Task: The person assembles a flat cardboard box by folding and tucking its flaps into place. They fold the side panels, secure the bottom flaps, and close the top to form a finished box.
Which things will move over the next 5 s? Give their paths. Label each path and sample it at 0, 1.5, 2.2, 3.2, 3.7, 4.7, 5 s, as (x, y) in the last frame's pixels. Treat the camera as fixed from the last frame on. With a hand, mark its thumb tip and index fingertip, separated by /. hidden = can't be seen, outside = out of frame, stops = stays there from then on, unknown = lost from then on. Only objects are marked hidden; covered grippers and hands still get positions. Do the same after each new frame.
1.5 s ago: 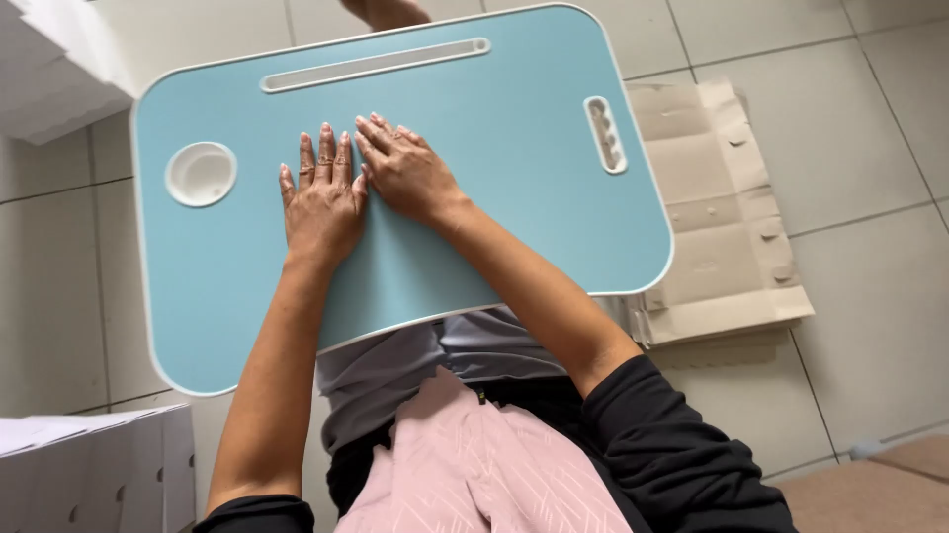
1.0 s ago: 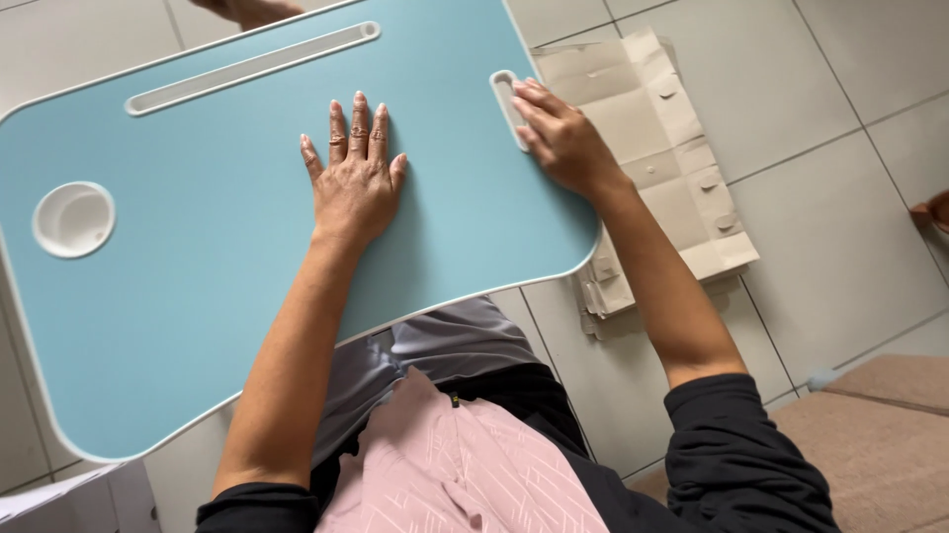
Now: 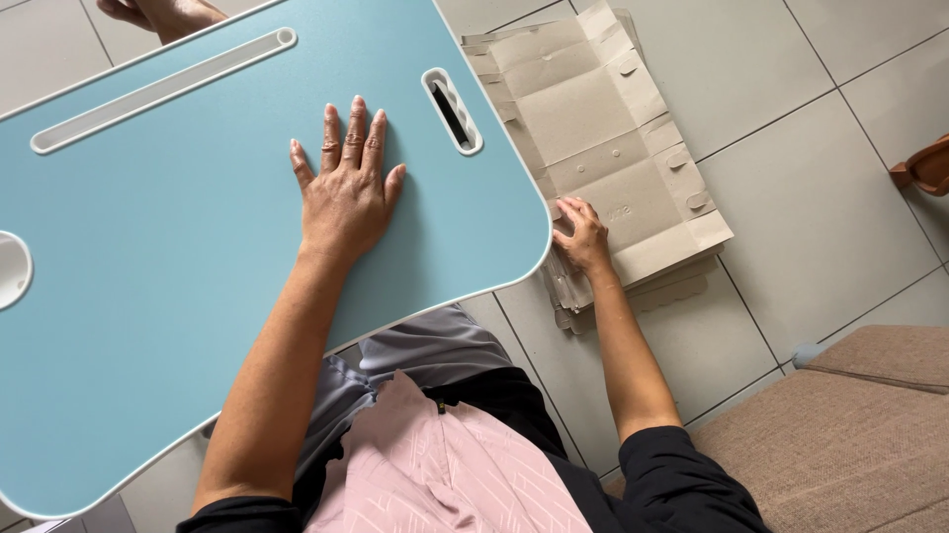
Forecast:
white and tan cardboard box blank: (601, 160) (600, 157) (611, 141) (608, 156) (616, 144) (633, 135) (627, 141)
right hand: (550, 230)/(557, 200) (579, 222)/(564, 209) (632, 185)/(616, 153) (599, 228)/(558, 196) (585, 194)/(614, 189) (571, 153)/(549, 146) (558, 137)/(553, 119)

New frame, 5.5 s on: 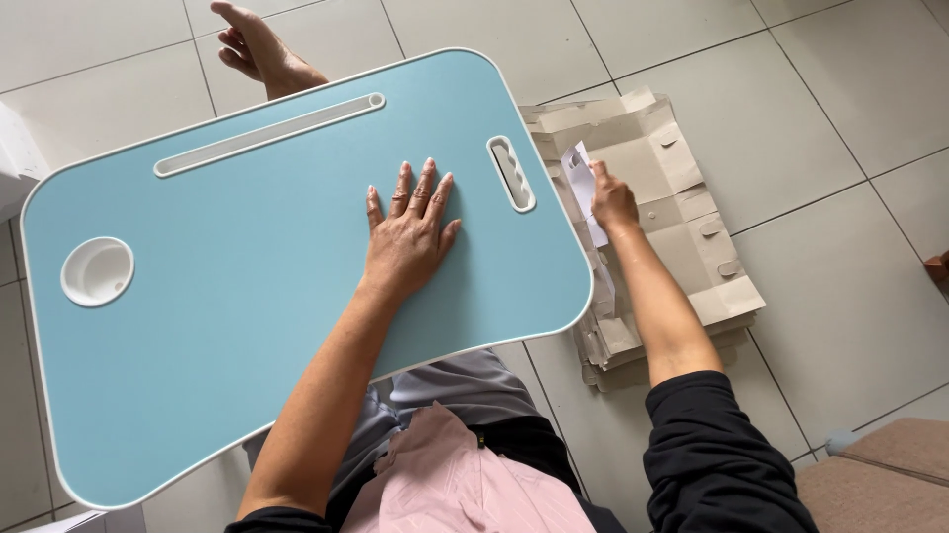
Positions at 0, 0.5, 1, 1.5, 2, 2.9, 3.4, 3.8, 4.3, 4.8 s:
white and tan cardboard box blank: (649, 222) (648, 226) (654, 224) (649, 223) (662, 202) (330, 276) (299, 285) (298, 275) (290, 277) (293, 289)
left hand: (457, 223)/(449, 178) (453, 224)/(446, 180) (454, 224)/(447, 180) (454, 224)/(447, 180) (455, 223)/(448, 179) (161, 250)/(179, 206) (325, 386)/(281, 320) (296, 380)/(251, 325) (296, 470)/(263, 436) (255, 437)/(234, 416)
right hand: (601, 191)/(590, 162) (621, 188)/(626, 173) (612, 199)/(595, 193) (584, 200)/(576, 202) (657, 173)/(644, 154) (204, 212)/(177, 186) (400, 352)/(391, 293) (415, 345)/(405, 290) (451, 400)/(430, 354) (455, 344)/(445, 327)

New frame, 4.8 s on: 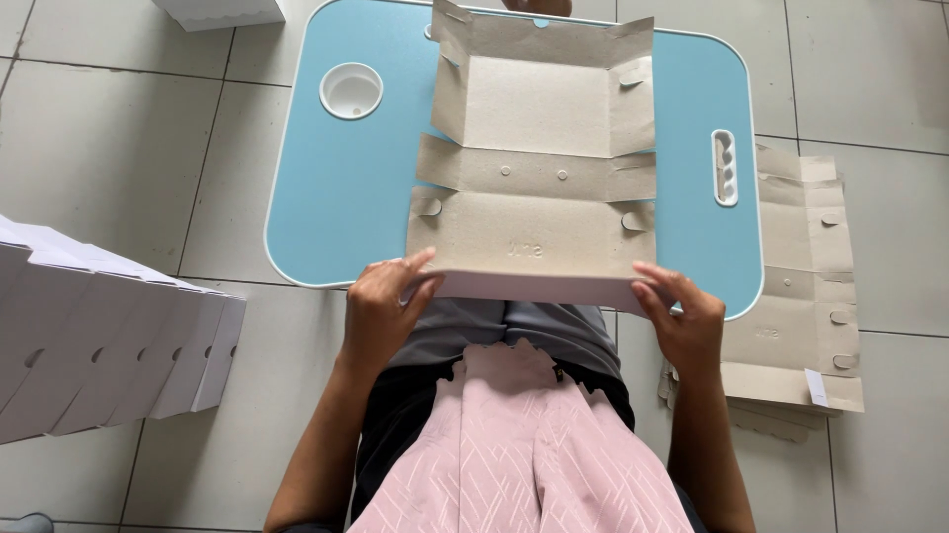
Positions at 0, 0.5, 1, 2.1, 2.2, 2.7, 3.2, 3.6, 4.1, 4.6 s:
left hand: (438, 282)/(434, 255) (505, 301)/(521, 271) (497, 292)/(524, 265) (501, 226)/(488, 176) (499, 194)/(478, 145) (453, 278)/(449, 198) (427, 285)/(440, 265) (423, 178)/(419, 141) (530, 222)/(547, 173) (548, 239)/(554, 203)
right hand: (636, 286)/(636, 267) (612, 269)/(617, 242) (506, 317)/(534, 253) (572, 300)/(604, 253) (575, 299)/(602, 254) (623, 304)/(603, 266) (653, 291)/(643, 274) (685, 179)/(679, 189) (659, 163)/(672, 156) (539, 195)/(549, 154)

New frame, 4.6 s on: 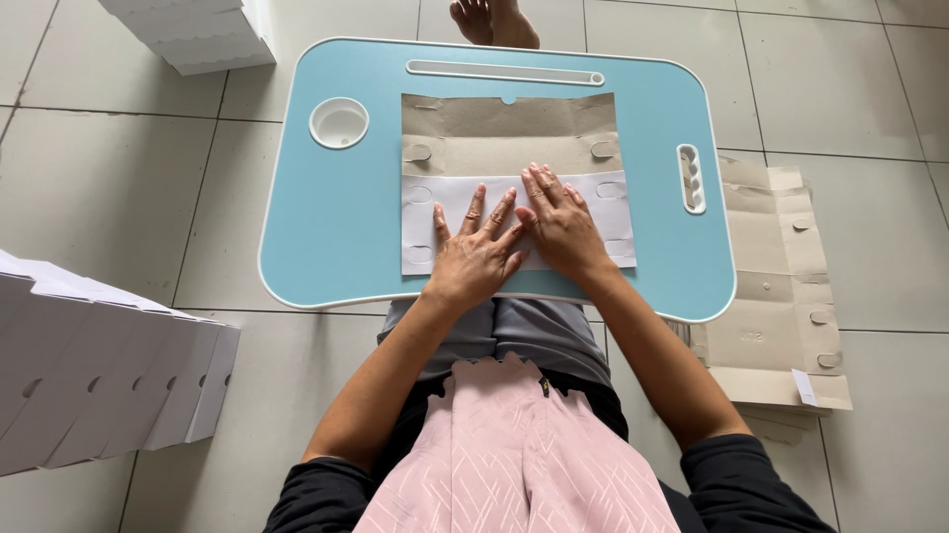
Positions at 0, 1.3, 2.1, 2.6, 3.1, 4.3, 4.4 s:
white and tan cardboard box blank: (515, 184) (513, 201) stops
left hand: (527, 252)/(531, 218) (526, 252)/(520, 204) (510, 197)/(488, 149) (514, 195)/(484, 148) (513, 195)/(493, 148) (507, 181)/(473, 140) (506, 181)/(471, 140)
right hand: (516, 211)/(524, 173) (514, 161)/(530, 165) (497, 165)/(516, 135) (562, 181)/(581, 148) (568, 218)/(584, 187) (549, 184)/(573, 149) (550, 183)/(574, 149)

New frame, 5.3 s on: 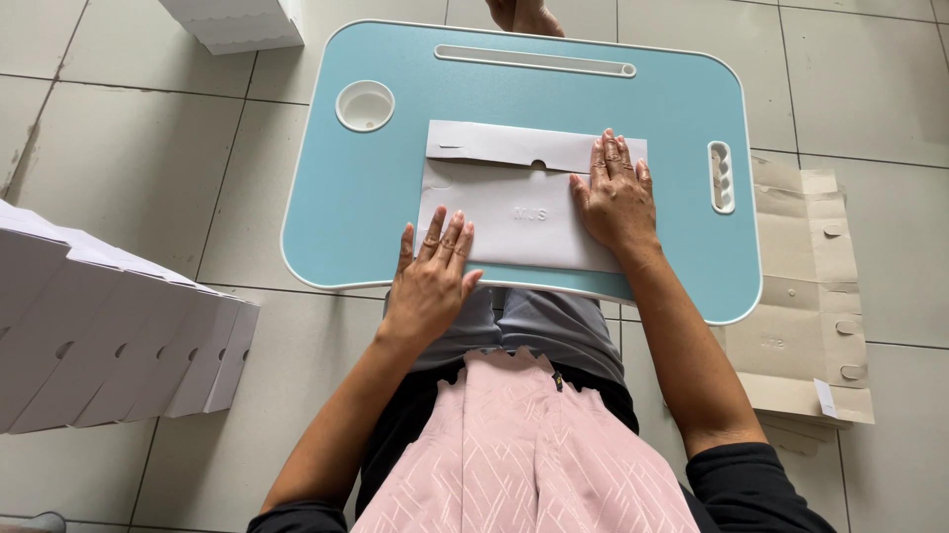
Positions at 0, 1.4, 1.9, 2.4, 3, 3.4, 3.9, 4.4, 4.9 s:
left hand: (483, 272)/(471, 226) (503, 195)/(533, 158) (600, 199)/(608, 168) (608, 213)/(607, 166) (606, 214)/(603, 164) (604, 213)/(602, 165) (592, 211)/(597, 169) (590, 208)/(596, 162) (575, 205)/(591, 162)
right hand: (571, 178)/(597, 144) (649, 166)/(657, 154) (650, 168)/(652, 155) (637, 161)/(648, 141) (642, 163)/(646, 156) (659, 203)/(645, 211) (604, 169)/(617, 139) (645, 175)/(661, 142) (572, 168)/(594, 134)

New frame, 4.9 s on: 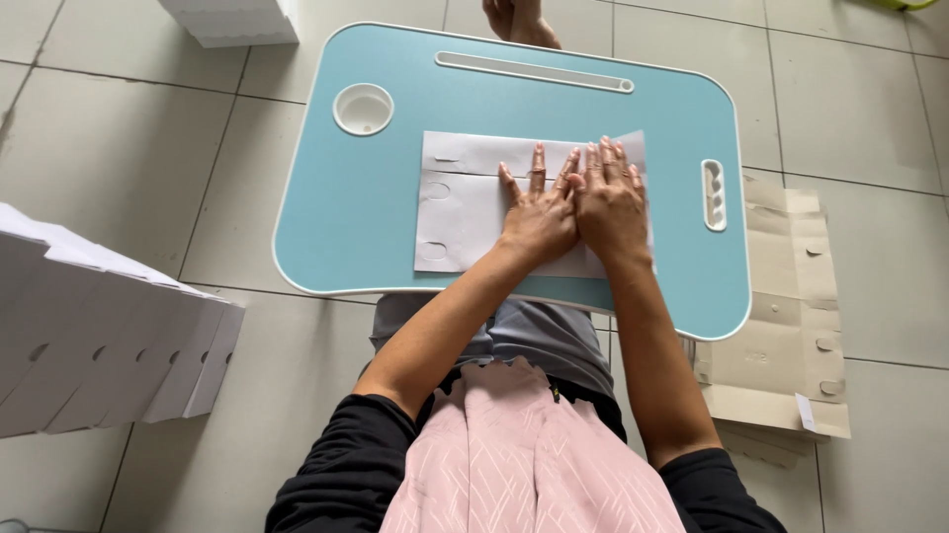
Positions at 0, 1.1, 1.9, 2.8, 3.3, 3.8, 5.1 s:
white and tan cardboard box blank: (531, 203) (533, 214) (539, 212) (543, 214) (552, 213) (559, 216) (528, 201)
left hand: (571, 214)/(588, 173) (453, 182)/(420, 143) (428, 162)/(398, 132) (429, 197)/(447, 165) (480, 172)/(472, 137) (496, 178)/(474, 132) (478, 175)/(463, 148)
right hand: (569, 177)/(591, 145) (542, 198)/(507, 159) (488, 186)/(493, 161) (487, 187)/(489, 161) (487, 186)/(490, 162) (498, 190)/(499, 162) (596, 178)/(626, 161)

